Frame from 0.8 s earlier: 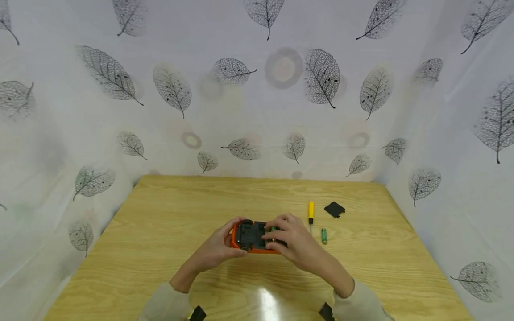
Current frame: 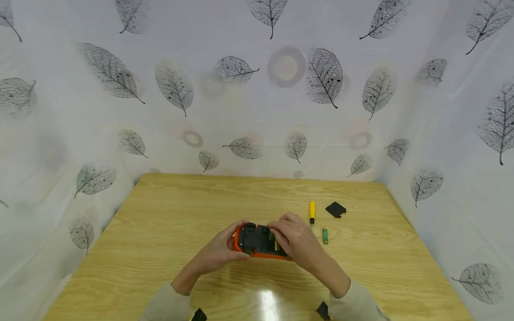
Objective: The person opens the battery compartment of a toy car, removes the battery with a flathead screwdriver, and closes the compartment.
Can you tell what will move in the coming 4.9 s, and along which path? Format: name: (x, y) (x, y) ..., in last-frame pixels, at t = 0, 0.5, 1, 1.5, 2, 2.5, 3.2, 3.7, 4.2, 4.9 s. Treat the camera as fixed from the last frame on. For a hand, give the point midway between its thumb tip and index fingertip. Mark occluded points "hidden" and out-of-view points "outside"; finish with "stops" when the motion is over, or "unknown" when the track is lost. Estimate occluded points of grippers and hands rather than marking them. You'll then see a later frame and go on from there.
green battery: (271, 236) (282, 223) (304, 216) (330, 217) (346, 226) (342, 235) (338, 236) (337, 238) (335, 237) (330, 236)
right hand: (269, 229) (284, 216) (305, 207) (332, 209) (346, 216) (340, 224) (335, 227) stops

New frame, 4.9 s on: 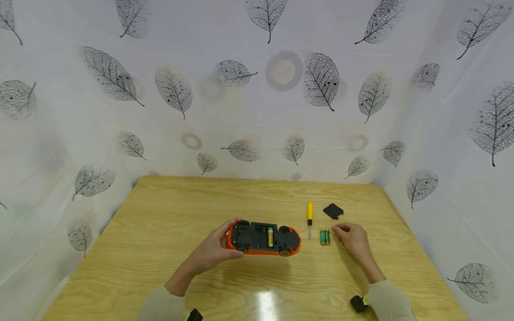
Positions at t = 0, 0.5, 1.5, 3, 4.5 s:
gold and green battery: (271, 237) (271, 237) (271, 237) (272, 233) (320, 216)
right hand: (333, 228) (331, 222) (288, 223) (271, 230) (320, 211)

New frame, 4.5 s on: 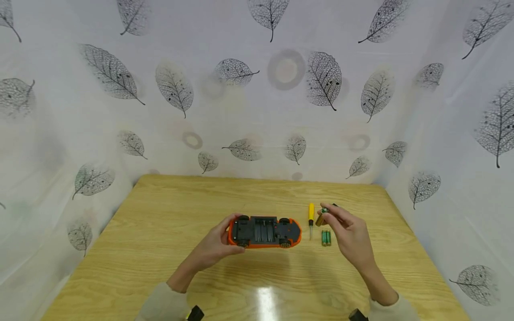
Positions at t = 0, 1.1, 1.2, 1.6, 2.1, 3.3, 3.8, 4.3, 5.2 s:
gold and green battery: (322, 217) (350, 224) (350, 225) (348, 230) (343, 236) (340, 239) stops
right hand: (322, 212) (350, 217) (349, 219) (347, 224) (342, 231) (339, 235) (342, 233) (343, 232) (346, 214)

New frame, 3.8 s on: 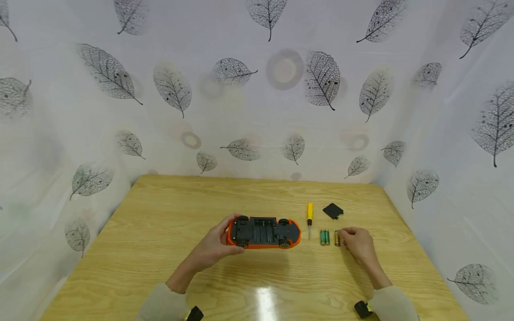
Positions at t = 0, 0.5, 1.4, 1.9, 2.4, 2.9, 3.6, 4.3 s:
right hand: (340, 232) (342, 231) (345, 214) (339, 211) (334, 212) (336, 212) (341, 205) (327, 210)

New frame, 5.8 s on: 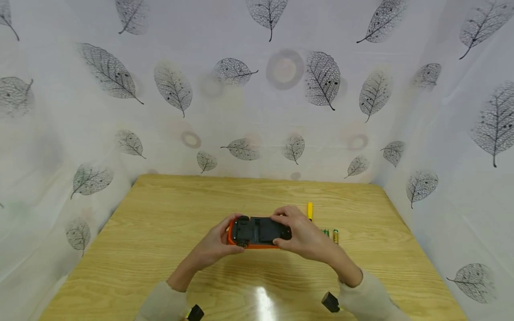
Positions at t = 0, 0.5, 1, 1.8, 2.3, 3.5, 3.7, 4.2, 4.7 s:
black battery cover: (270, 230) (267, 230) (263, 229) (260, 226) (260, 227) (261, 231) stops
left hand: (244, 233) (246, 233) (244, 232) (243, 229) (243, 230) (242, 232) (242, 232) (237, 227) (233, 215)
right hand: (271, 231) (267, 232) (267, 236) (268, 231) (273, 229) (286, 234) stops

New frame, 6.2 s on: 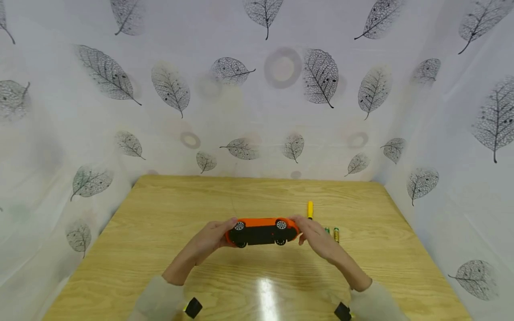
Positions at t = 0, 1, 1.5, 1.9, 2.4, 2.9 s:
orange toy car: (262, 232) (261, 218) (261, 217) (260, 220) (260, 228) hidden
left hand: (241, 226) (242, 213) (242, 216) (241, 220) (241, 227) unknown
right hand: (290, 221) (286, 218) (284, 218) (281, 223) (280, 230) unknown

